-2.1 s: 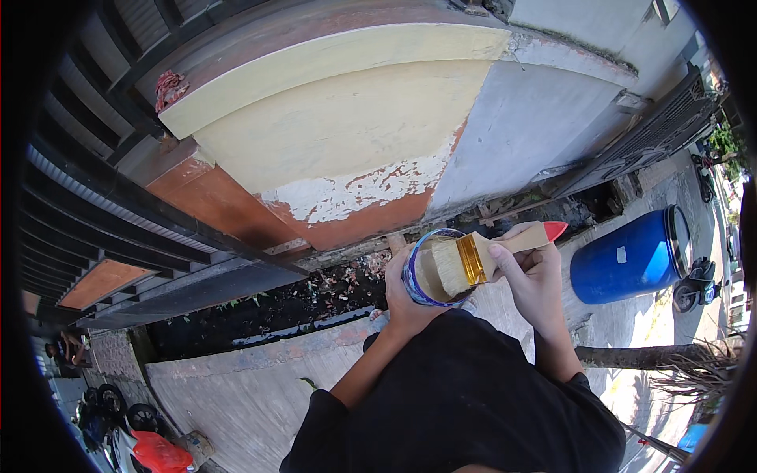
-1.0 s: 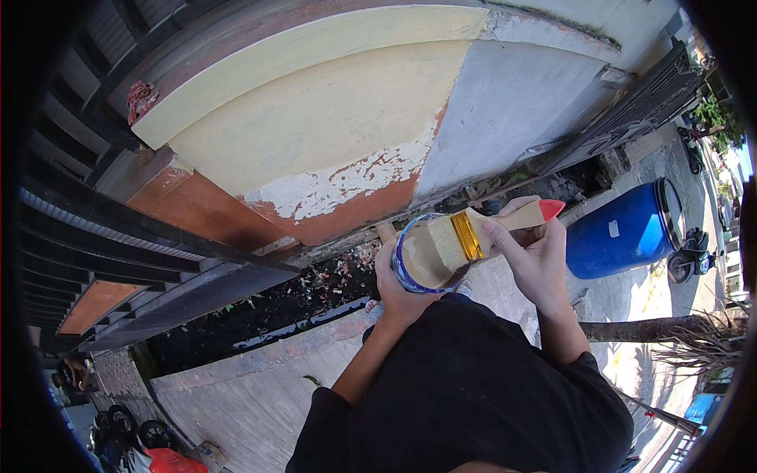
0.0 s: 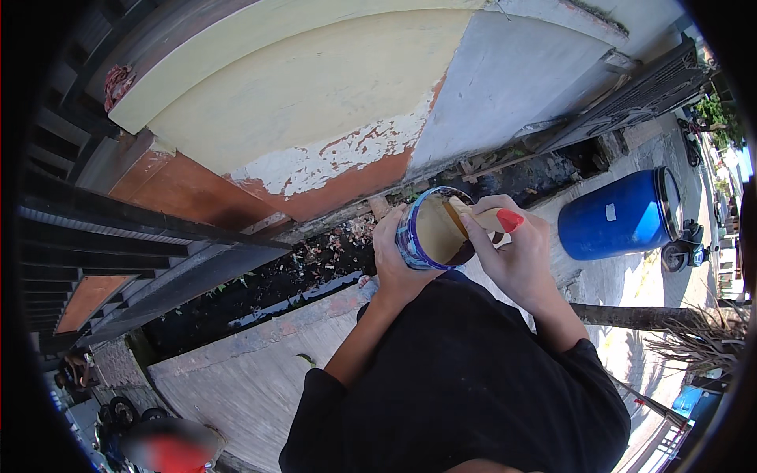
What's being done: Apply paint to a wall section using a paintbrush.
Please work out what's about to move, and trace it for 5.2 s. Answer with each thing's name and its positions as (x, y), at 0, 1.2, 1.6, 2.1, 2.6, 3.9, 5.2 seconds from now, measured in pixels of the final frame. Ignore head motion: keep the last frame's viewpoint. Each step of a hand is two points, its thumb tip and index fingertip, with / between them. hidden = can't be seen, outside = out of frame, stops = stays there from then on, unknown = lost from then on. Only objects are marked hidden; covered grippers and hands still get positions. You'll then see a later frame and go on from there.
wooden paintbrush with gold ferrule and red tip: (466, 220) (476, 222) (481, 221) (482, 216) (485, 217) (482, 219) (425, 118)
small blue tub of cream paint: (434, 229) (433, 233) (433, 232) (428, 229) (422, 223) (426, 222) (347, 264)
left hand: (452, 257)/(400, 211) (450, 259)/(397, 213) (450, 260)/(400, 214) (445, 256)/(393, 213) (442, 255)/(391, 208) (449, 254)/(397, 205) (392, 274)/(356, 243)
right hand: (472, 219)/(479, 211) (489, 216)/(499, 210) (498, 207)/(510, 203) (505, 205)/(505, 201) (522, 224)/(515, 210) (510, 222)/(489, 232) (415, 129)/(423, 125)

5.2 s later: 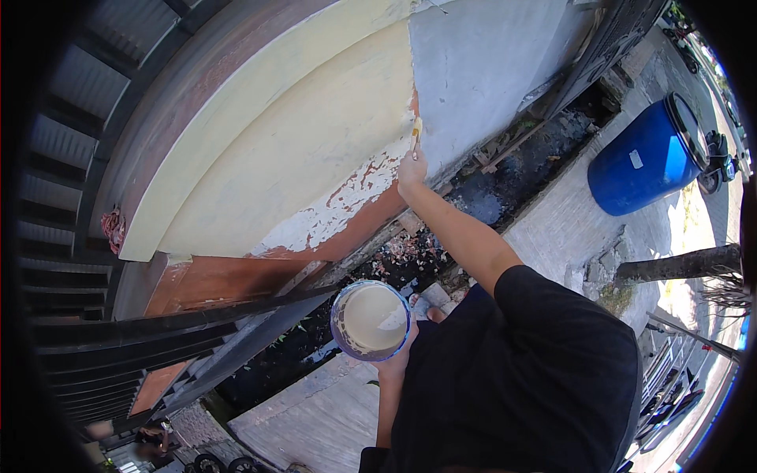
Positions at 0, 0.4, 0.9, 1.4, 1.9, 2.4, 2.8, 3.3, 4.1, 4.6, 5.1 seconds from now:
wooden paintbrush with gold ferrule and red tip: (416, 134) (410, 138) (426, 146) (392, 170) (430, 131) (412, 164) (416, 144) (415, 150) (418, 146) (415, 155) (406, 129)
small blue tub of cream paint: (370, 320) (358, 331) (353, 329) (350, 339) (357, 326) (353, 330) (357, 334) (364, 328) stops
left hand: (416, 317)/(374, 300) (401, 323)/(378, 312) (396, 323)/(363, 312) (391, 327)/(365, 318) (399, 321)/(377, 309) (397, 322)/(367, 311) (399, 323)/(373, 313) (408, 321)/(381, 308) (406, 323)/(373, 313) (406, 320)/(375, 308) (408, 319)/(370, 306)
right hand: (410, 149)/(417, 141) (400, 150)/(407, 144) (411, 163)/(414, 155) (391, 182)/(393, 172) (416, 149)/(422, 140) (406, 180)/(404, 170) (410, 158)/(412, 149) (408, 166)/(409, 155) (408, 159)/(409, 152) (403, 173)/(404, 163) (401, 142)/(408, 134)

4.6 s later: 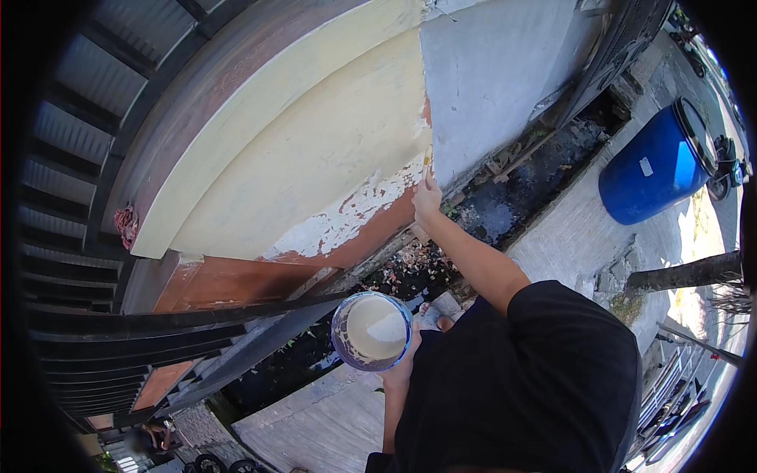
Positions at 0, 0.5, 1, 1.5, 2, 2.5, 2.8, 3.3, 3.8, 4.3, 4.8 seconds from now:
wooden paintbrush with gold ferrule and red tip: (427, 163) (418, 138) (430, 163) (430, 137) (432, 148) (437, 139) (436, 138) (410, 138) (429, 125) (412, 128) (429, 111)
left hand: (415, 326)/(385, 313) (417, 325)/(380, 311) (414, 321)/(369, 305) (411, 324)/(361, 311) (412, 322)/(366, 308) (413, 324)/(376, 312) (411, 322)/(377, 313) (408, 323)/(356, 309) (409, 323)/(351, 309) (410, 326)/(350, 312) (419, 324)/(369, 305)
right hand: (415, 182)/(416, 171) (413, 150)/(420, 143) (429, 178)/(429, 171) (421, 159)/(427, 147) (425, 174)/(427, 157) (430, 166)/(433, 151) (427, 165)/(430, 149) (416, 161)/(416, 147) (421, 150)/(423, 136) (420, 150)/(420, 135) (421, 143)/(423, 127)

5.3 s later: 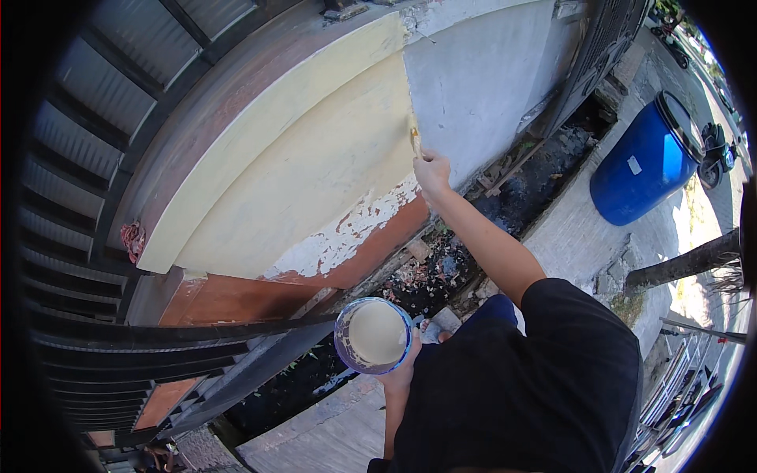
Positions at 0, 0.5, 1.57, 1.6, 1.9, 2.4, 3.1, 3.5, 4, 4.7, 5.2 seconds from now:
wooden paintbrush with gold ferrule and red tip: (414, 136) (410, 122) (384, 170) (371, 185) (419, 164) (359, 224) (344, 250) (424, 181) (322, 258) (330, 238) (420, 173)
small blue tub of cream paint: (374, 336) (376, 331) (376, 340) (374, 343) (373, 347) (365, 358) (367, 378) (371, 379) (369, 384) (365, 387) (358, 377)
left hand: (417, 330)/(370, 314) (417, 330)/(370, 313) (417, 334)/(370, 318) (417, 336)/(369, 321) (412, 340)/(367, 327) (407, 344)/(374, 337) (405, 359)/(385, 353) (407, 361)/(392, 357) (407, 365)/(372, 361) (401, 368)/(375, 362) (396, 359)/(376, 354)
right hand: (415, 157)/(415, 141) (409, 152)/(410, 137) (396, 190)/(396, 172) (384, 208)/(383, 188) (407, 196)/(411, 173) (365, 236)/(363, 228) (357, 258)/(354, 248) (420, 198)/(421, 186) (338, 262)/(330, 253) (341, 251)/(334, 239) (422, 188)/(421, 179)

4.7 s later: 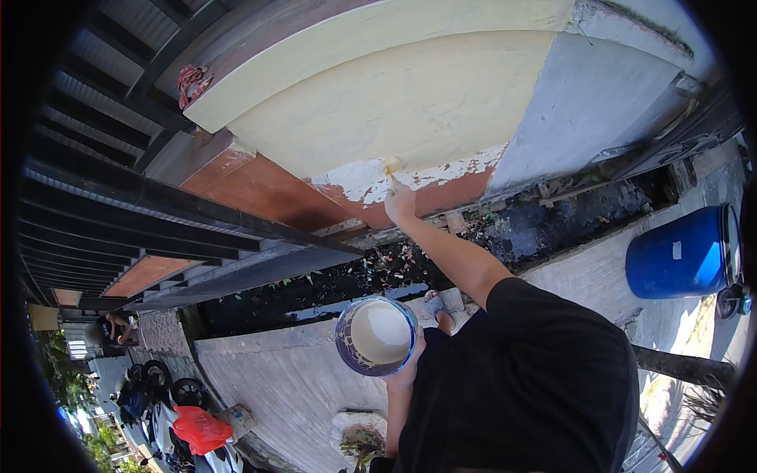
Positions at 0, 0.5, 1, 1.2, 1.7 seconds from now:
wooden paintbrush with gold ferrule and red tip: (389, 173) (499, 151) (415, 183) (448, 169) (465, 162)
small blue tub of cream paint: (377, 336) (375, 323) (376, 326) (381, 323) (391, 323)
left hand: (422, 329)/(399, 313) (422, 318)/(404, 305) (424, 319)/(405, 308) (428, 317)/(413, 306) (436, 318)/(421, 307)
right hand: (394, 190)/(392, 176) (496, 166)/(497, 157) (421, 192)/(420, 184) (454, 177)/(453, 169) (460, 173)/(461, 169)

